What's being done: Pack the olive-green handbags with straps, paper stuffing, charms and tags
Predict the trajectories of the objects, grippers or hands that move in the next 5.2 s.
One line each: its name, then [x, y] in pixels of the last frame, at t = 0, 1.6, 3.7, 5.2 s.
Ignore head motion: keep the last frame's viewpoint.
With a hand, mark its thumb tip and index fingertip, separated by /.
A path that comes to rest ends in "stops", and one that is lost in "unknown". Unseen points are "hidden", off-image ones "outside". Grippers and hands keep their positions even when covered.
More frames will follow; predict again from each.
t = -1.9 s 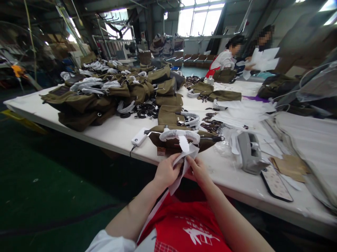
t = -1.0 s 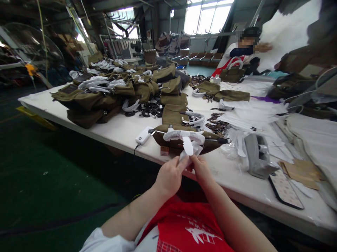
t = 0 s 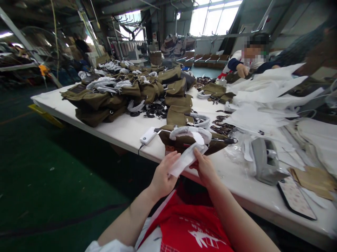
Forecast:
olive-green handbag with tag: [189, 141] [189, 141] [189, 141] [209, 172]
white wrapping paper strip: [185, 160] [198, 165] [200, 178] [277, 204]
left hand: [176, 172]/[180, 157] [200, 176]/[194, 170] [194, 170]/[195, 167] unknown

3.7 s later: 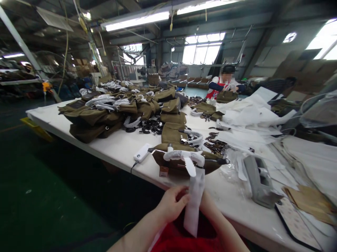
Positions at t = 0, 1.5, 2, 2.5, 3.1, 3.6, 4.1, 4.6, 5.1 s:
olive-green handbag with tag: [185, 162] [201, 196] [267, 203] hidden hidden hidden hidden hidden hidden
white wrapping paper strip: [194, 202] [266, 232] [333, 251] hidden hidden hidden hidden hidden hidden
olive-green handbag with wrapped handles: [174, 134] [174, 134] [174, 134] [174, 134] [176, 138] [176, 143] [177, 142] [188, 158] [194, 167]
right hand: [191, 193]/[191, 195] [235, 175]/[224, 179] outside [308, 187]/[306, 188] [220, 200]/[221, 189] [221, 199]/[222, 189] [223, 200]/[222, 190] [228, 172]/[217, 167] [214, 168]/[213, 167]

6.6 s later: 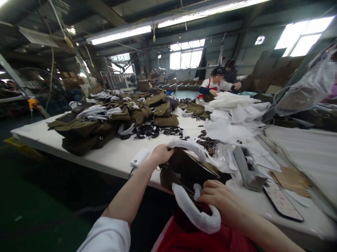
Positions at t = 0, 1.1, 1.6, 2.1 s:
olive-green handbag with wrapped handles: [190, 178] [171, 148] [196, 170] [199, 170]
left hand: [173, 148]/[171, 149] [160, 135]/[159, 135] [183, 155]/[176, 149] [197, 180]/[196, 179]
right hand: [203, 204]/[199, 209] [261, 199]/[257, 190] [215, 181]/[209, 176] [209, 186]/[208, 185]

